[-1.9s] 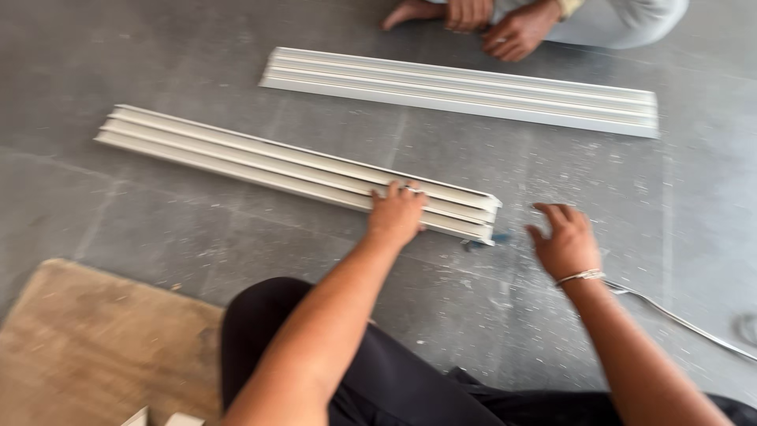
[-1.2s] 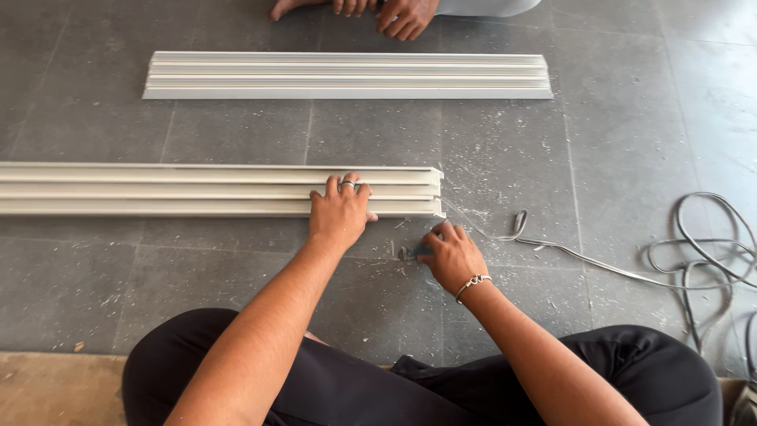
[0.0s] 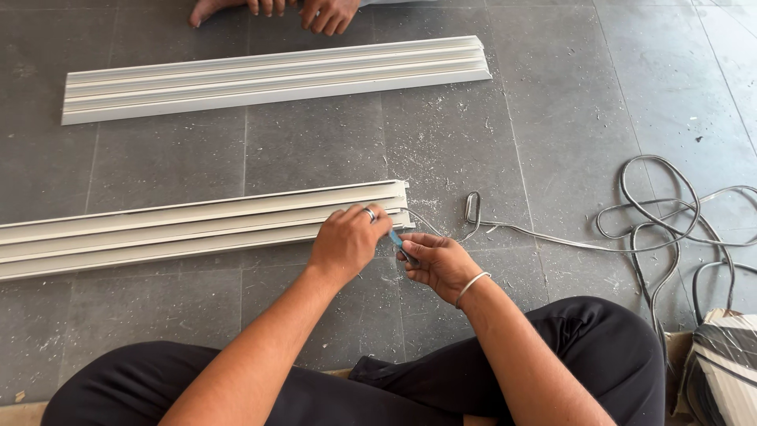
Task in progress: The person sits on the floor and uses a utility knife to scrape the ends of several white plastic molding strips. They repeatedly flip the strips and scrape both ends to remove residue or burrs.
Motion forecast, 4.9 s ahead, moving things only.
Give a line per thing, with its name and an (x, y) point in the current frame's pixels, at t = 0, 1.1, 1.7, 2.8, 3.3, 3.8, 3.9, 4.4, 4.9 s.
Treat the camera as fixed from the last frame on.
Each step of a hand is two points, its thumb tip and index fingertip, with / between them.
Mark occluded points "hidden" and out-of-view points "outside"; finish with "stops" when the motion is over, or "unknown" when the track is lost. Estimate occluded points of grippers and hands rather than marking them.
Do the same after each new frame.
cream deep-grooved molding strip: (195, 231) (241, 214) (232, 214) (228, 216) (215, 225) (215, 225) (206, 226) (205, 225) (222, 219)
blue knife blade: (399, 244) (433, 177) (438, 168) (444, 165) (468, 193) (468, 224) stops
long grey cord: (645, 237) (655, 224) (658, 225) (653, 223) (658, 232) (658, 235) (661, 239) (658, 237) (643, 233)
left hand: (376, 225)/(383, 226) (420, 199)/(416, 198) (419, 199)/(415, 195) (419, 196)/(414, 190) (393, 184)/(392, 180) (378, 197)/(376, 195) (379, 202)/(376, 199) (407, 219)/(405, 212) (394, 206)/(404, 210)
right hand: (407, 241)/(399, 238) (418, 211)/(420, 198) (416, 211)/(416, 198) (420, 212)/(426, 200) (426, 216)/(426, 199) (406, 253)/(421, 207) (404, 253)/(413, 204) (419, 226)/(416, 216) (423, 216)/(418, 210)

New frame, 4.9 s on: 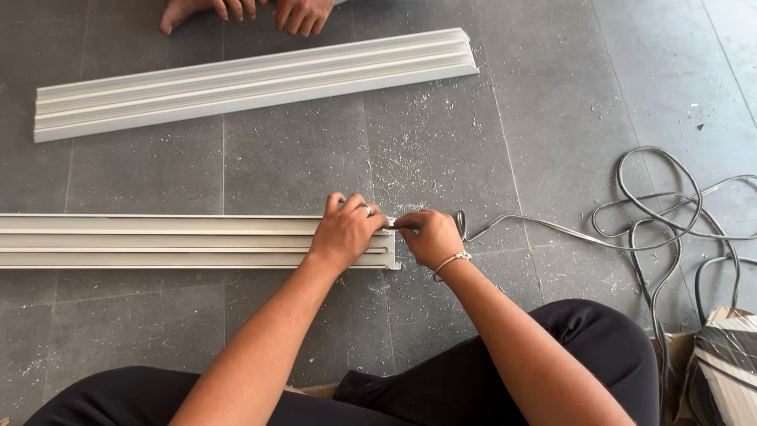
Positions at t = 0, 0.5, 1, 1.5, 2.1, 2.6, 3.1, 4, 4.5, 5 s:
cream deep-grooved molding strip: (192, 241) (197, 242) (193, 243) (161, 248) (146, 254) (238, 238) (317, 221) (54, 286) (80, 284) (82, 284)
long grey cord: (633, 243) (634, 242) (635, 242) (629, 243) (623, 245) (603, 219) (496, 184) (520, 242) (490, 248) (491, 253)
left hand: (372, 220)/(383, 223) (371, 224)/(372, 224) (361, 221)/(359, 221) (203, 227)/(212, 220) (220, 227)/(208, 218) (161, 241)/(135, 225) (59, 242)/(22, 234) (288, 269)/(284, 231) (261, 257)/(276, 237) (260, 261)/(274, 237)
right hand: (403, 229)/(398, 222) (391, 230)/(393, 229) (383, 234)/(390, 233) (394, 230)/(400, 224) (364, 237)/(366, 224) (457, 198)/(460, 193) (508, 184)/(516, 180) (305, 244)/(305, 239) (321, 241)/(324, 237) (340, 236)/(346, 234)

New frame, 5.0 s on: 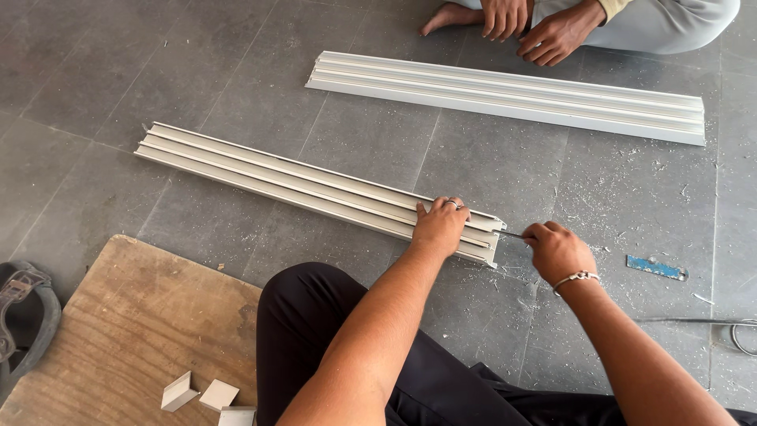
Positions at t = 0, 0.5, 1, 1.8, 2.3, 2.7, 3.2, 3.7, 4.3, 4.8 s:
cream deep-grooved molding strip: (317, 192) (316, 192) (355, 199) (373, 215) (383, 216) (394, 216) (406, 215) (412, 216) (412, 216) (420, 214)
blue knife blade: (656, 267) (656, 267) (664, 267) (617, 222) (584, 263) (582, 276) (579, 256) (580, 259) (586, 249) (580, 238)
long grey cord: (686, 321) (694, 332) outside outside outside outside outside stops
left hand: (449, 231)/(466, 216) (452, 230)/(466, 218) (490, 255)/(501, 228) (527, 257)/(533, 232) (530, 260)/(537, 234) (549, 254)/(556, 238) (570, 245)/(574, 235) (584, 248)/(578, 241) (585, 245)/(579, 240) (588, 241)/(583, 239)
right hand: (527, 238)/(528, 240) (547, 247)/(547, 245) (672, 274)/(683, 255) (613, 238)/(616, 236) (589, 274)/(583, 272) (584, 295)/(578, 287) (583, 274)/(578, 267) (579, 265)/(573, 260) (582, 263)/(584, 267) (578, 254)/(581, 252)

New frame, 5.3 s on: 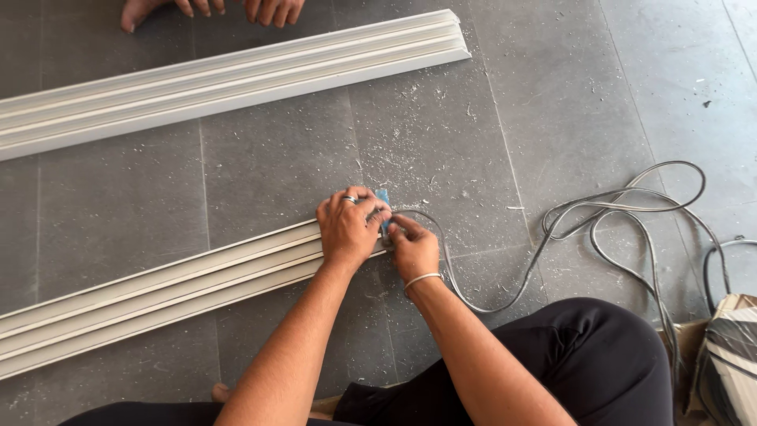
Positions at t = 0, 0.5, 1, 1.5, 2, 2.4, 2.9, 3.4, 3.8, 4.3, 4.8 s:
cream deep-grooved molding strip: (183, 289) (187, 290) (183, 291) (180, 288) (179, 287) (165, 311) (59, 386) (63, 357) (27, 255) (5, 221) (22, 221)
white ribbed molding strip: (228, 85) (228, 85) (228, 85) (228, 85) (228, 85) (228, 85) (228, 85) (228, 85) (228, 85) (221, 79) (243, 92)
blue knife blade: (384, 212) (382, 214) (383, 206) (382, 202) (401, 215) (418, 226) stops
left hand: (387, 212)/(382, 210) (387, 214)/(383, 211) (387, 213)/(383, 209) (386, 211)/(384, 208) (389, 208)/(383, 205) (381, 213)/(364, 187) (258, 303)/(252, 248) (262, 307)/(247, 243) (189, 250)/(127, 205) (156, 186)/(115, 184) (157, 184)/(126, 187)
right hand: (390, 226)/(389, 219) (389, 227)/(389, 218) (388, 222)/(387, 216) (387, 220)/(385, 217) (383, 230)/(381, 219) (425, 231)/(437, 217) (354, 285)/(356, 266) (343, 298)/(316, 249) (303, 189)/(281, 144) (243, 111)/(242, 84) (253, 83)/(257, 78)

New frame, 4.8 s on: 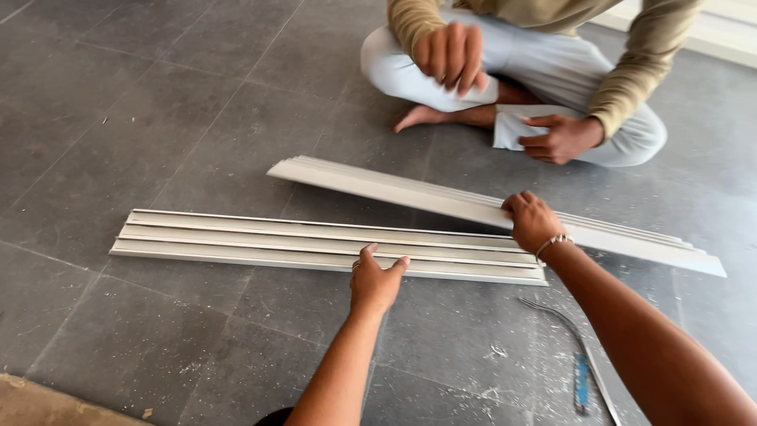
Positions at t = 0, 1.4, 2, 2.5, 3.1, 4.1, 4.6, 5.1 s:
cream deep-grooved molding strip: (331, 247) outside stops
white ribbed molding strip: (491, 213) (291, 366) (314, 370) (328, 366) stops
long grey cord: (585, 349) (585, 349) outside outside outside outside (525, 349) (596, 313)
left hand: (409, 257)/(371, 244) (330, 310)/(269, 298) outside/(442, 354) (468, 405)/(475, 390) outside (602, 346)/(581, 302) (524, 376)/(506, 352) (413, 281)/(413, 273)
right hand: (506, 211)/(505, 207) outside/(448, 353) outside outside outside outside (580, 400)/(572, 382) outside

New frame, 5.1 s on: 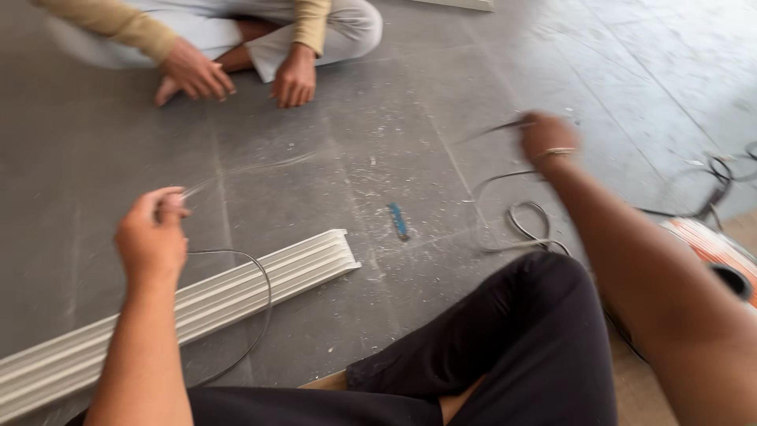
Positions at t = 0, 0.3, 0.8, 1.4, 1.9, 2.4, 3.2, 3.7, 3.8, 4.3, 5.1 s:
long grey cord: (343, 154) (367, 218) (372, 189) (343, 216) (504, 163) (593, 136) (551, 168) (673, 206) (667, 211) (516, 152) (490, 184)
white and orange cardboard spool: (716, 270) (716, 270) (716, 270) (716, 270) (716, 270) (716, 270) (716, 270) (716, 270) (716, 270) (716, 270) (661, 251)
left hand: (184, 195)/(185, 192) (346, 228)/(346, 221) (237, 232)/(233, 228) (236, 229)/(228, 224) (478, 193)/(472, 168) (395, 127)/(388, 116) (342, 110)/(345, 127) (691, 150)/(656, 186) (658, 151)/(612, 182) (409, 110)/(401, 137) (453, 141)/(458, 167)
right hand: (511, 128)/(508, 127) (384, 216)/(388, 176) (503, 158)/(487, 157) (406, 230)/(403, 230) (519, 168)/(513, 175) outside/(753, 157) outside (688, 175)/(676, 166) (697, 180)/(684, 174) outside/(747, 223) (666, 212)/(692, 186)

